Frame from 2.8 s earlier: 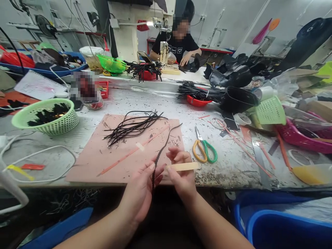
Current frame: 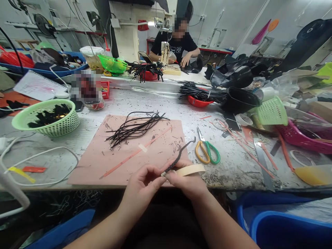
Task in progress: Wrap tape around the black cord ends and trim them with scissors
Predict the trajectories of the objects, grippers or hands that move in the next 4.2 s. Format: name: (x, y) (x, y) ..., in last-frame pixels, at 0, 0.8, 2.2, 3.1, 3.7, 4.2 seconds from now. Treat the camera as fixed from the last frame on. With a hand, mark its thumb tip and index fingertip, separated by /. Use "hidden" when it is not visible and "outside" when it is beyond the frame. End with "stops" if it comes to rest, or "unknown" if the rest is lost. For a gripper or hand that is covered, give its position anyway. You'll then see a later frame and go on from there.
black braided cord: (180, 152) (185, 154) (168, 134) (167, 142) (165, 139) (165, 139)
masking tape roll: (190, 170) (188, 171) hidden (241, 160) stops
yellow and green scissors: (205, 147) (205, 147) (205, 147) (182, 198) (174, 196) (179, 139)
left hand: (165, 176)/(162, 175) (166, 176)/(168, 187) (158, 166)/(155, 175) (150, 169)/(150, 175) (145, 168)/(144, 174) (125, 149)/(131, 141)

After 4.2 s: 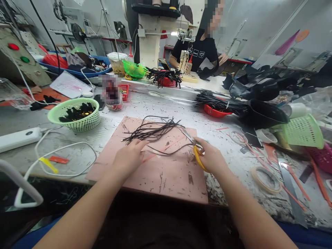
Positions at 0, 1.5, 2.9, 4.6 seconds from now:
black braided cord: hidden (148, 167) (155, 160) (182, 141)
masking tape roll: (266, 180) (266, 180) (266, 180) (263, 169)
yellow and green scissors: (196, 147) (159, 160) (190, 132) (219, 154)
left hand: (142, 150)/(147, 143) (147, 171)/(148, 167) (117, 180)/(119, 183) (172, 163)/(168, 161)
right hand: (196, 151)/(192, 139) (151, 174)/(156, 152) (188, 138)/(191, 129) (263, 178)/(267, 179)

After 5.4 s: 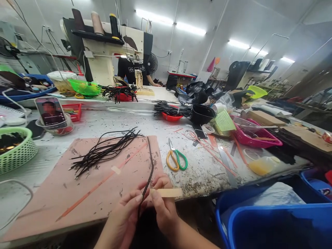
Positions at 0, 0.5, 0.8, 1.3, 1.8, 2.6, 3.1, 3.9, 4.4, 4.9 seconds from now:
black braided cord: (152, 166) (149, 166) (146, 168) (147, 171) (147, 171) (150, 168) (158, 175) (167, 180) (174, 206) (145, 167)
masking tape roll: (169, 193) (162, 201) (171, 201) (165, 202) (162, 201) (164, 200) (165, 199) (166, 196) (168, 201) (204, 157)
left hand: (144, 194)/(142, 195) (139, 196)/(137, 192) (134, 196)/(134, 192) (138, 198)/(136, 201) (137, 199)/(134, 205) (139, 199)/(136, 207) (141, 200)/(138, 205) (143, 202)/(142, 212) (141, 203)/(143, 213) (131, 191)/(128, 200)
right hand: (155, 190)/(155, 193) (143, 201)/(141, 198) (137, 209)/(146, 194) (143, 204)/(147, 196) (139, 202)/(148, 194) (138, 203)/(142, 204) (141, 199)/(141, 201) (142, 204)/(141, 204) (144, 204)/(143, 208) (192, 161)/(191, 160)

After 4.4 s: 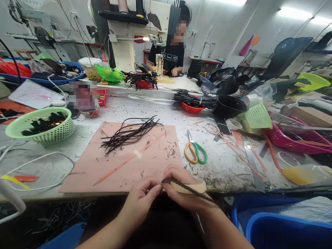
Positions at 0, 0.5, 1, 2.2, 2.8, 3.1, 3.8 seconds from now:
black braided cord: (195, 192) (164, 152) (156, 146) (152, 153) (147, 156) (147, 156) (122, 131)
masking tape roll: (189, 187) (226, 152) (228, 159) stops
yellow and green scissors: (193, 149) (193, 149) (191, 147) (167, 206) (198, 162) (199, 158) (197, 160)
left hand: (162, 184)/(164, 192) (153, 172)/(149, 179) (155, 174)/(152, 179) (144, 176)/(142, 183) (158, 193)/(155, 179) (140, 189)/(147, 194) (106, 145)/(109, 147)
right hand: (164, 185)/(164, 188) (211, 154)/(210, 153) (195, 154)/(194, 143) (167, 221)/(158, 204) (193, 161)/(202, 156) (199, 156)/(199, 152) (138, 123)/(133, 124)

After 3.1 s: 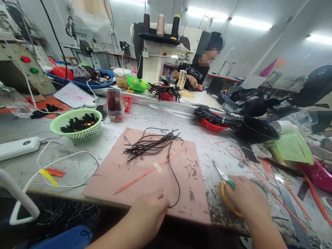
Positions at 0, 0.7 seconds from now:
black braided cord: (173, 171) (147, 138)
left hand: (163, 206)/(168, 214) (130, 150)/(132, 152)
right hand: (226, 181)/(224, 175) (162, 133)/(157, 132)

